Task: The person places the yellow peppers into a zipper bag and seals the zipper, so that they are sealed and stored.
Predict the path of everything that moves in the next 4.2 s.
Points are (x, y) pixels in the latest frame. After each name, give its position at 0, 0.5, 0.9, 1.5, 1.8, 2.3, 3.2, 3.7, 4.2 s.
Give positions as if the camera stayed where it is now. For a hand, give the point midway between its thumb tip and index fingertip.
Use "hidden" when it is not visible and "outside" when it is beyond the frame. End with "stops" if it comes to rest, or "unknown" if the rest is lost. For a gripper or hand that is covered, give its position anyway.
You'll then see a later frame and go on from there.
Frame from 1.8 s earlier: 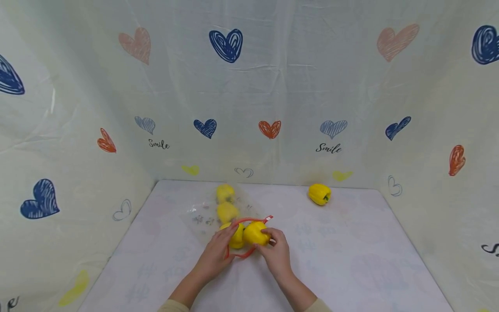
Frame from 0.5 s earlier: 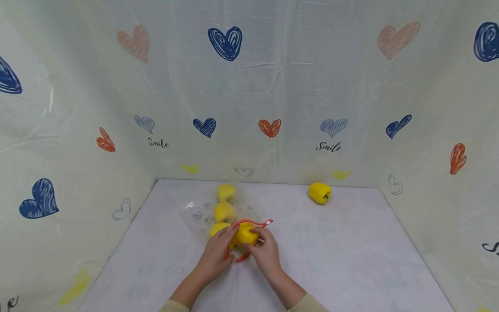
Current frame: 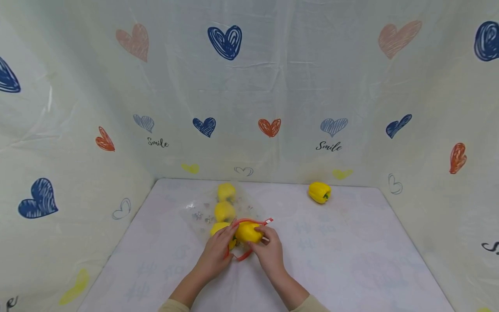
right hand: (248, 236) (249, 237) (250, 235) (252, 236) (252, 235) (250, 234) (261, 226) (290, 212) (306, 207)

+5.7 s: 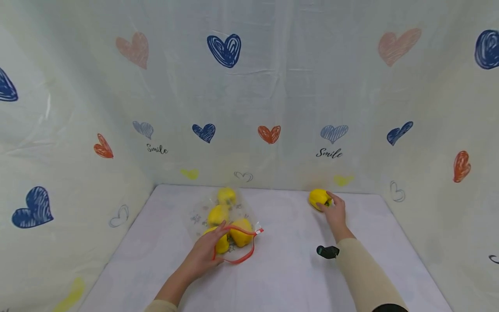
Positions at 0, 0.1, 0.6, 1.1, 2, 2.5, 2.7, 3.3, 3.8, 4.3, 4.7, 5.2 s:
yellow bell pepper: (320, 200) (319, 200) (319, 200) (319, 201) (308, 206) (302, 215) (300, 218) (292, 230) (284, 239) (271, 251) (261, 256) (249, 258)
right hand: (322, 199) (322, 199) (320, 199) (321, 200) (309, 204) (304, 213) (302, 217) (294, 229) (286, 238) (272, 249) (260, 255) (249, 257)

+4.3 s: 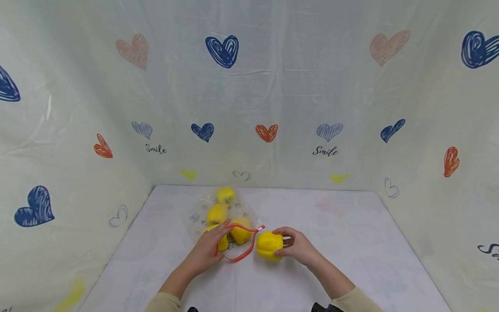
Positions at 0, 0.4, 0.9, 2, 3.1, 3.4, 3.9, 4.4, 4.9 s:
yellow bell pepper: (270, 246) (260, 251) (249, 254) (244, 253) (241, 250) (240, 250) (240, 249) (240, 247) (240, 243)
right hand: (270, 245) (259, 251) (248, 254) (241, 252) (238, 251) (237, 251) (236, 249) (239, 247) (240, 243)

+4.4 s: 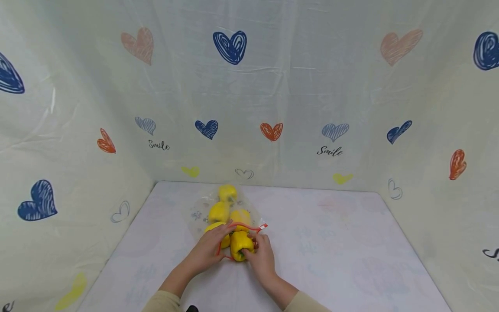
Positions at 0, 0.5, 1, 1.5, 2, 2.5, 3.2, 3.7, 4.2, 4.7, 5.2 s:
yellow bell pepper: (242, 245) (242, 242) (242, 239) (241, 236) (240, 230) stops
left hand: (228, 243) (227, 243) (227, 243) (226, 243) (225, 243) (227, 245) (221, 252) (210, 260) (207, 264) (214, 267) (213, 262)
right hand: (242, 246) (242, 242) (242, 241) (242, 240) (238, 239) (245, 239) (260, 230) (267, 228) (263, 228) stops

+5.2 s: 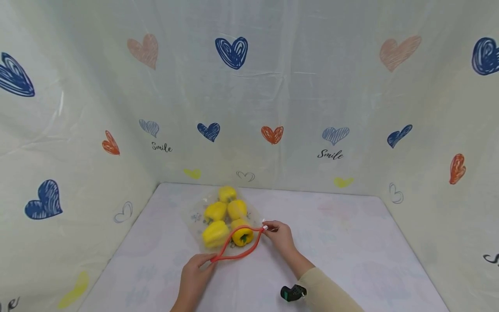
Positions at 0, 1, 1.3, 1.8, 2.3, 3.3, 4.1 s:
clear zipper bag with red seal: (228, 222) (231, 222) (234, 222) (242, 224) (250, 223) (258, 225) (266, 227)
yellow bell pepper: (242, 232) (244, 231) (245, 230) (252, 229) (259, 226) (274, 218) (281, 216)
left hand: (213, 263) (212, 248) (212, 244) (215, 237) (219, 230) (221, 214) (225, 201)
right hand: (261, 230) (266, 228) (269, 228) (277, 224) (284, 221) (304, 213) (314, 208)

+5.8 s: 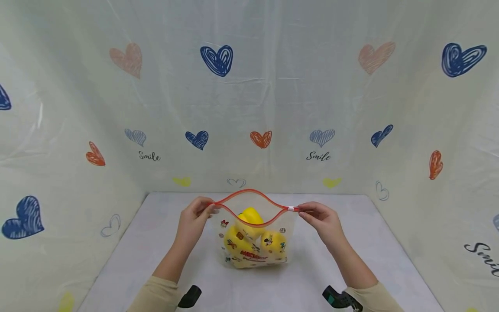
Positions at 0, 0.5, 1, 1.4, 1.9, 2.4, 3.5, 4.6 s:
left hand: (212, 207) (210, 205) (225, 202) (258, 205) (279, 209) (285, 212) (280, 214) (265, 215)
right hand: (297, 213) (292, 210) (292, 210) (291, 209) (292, 210) (289, 212) (283, 213) (290, 214)

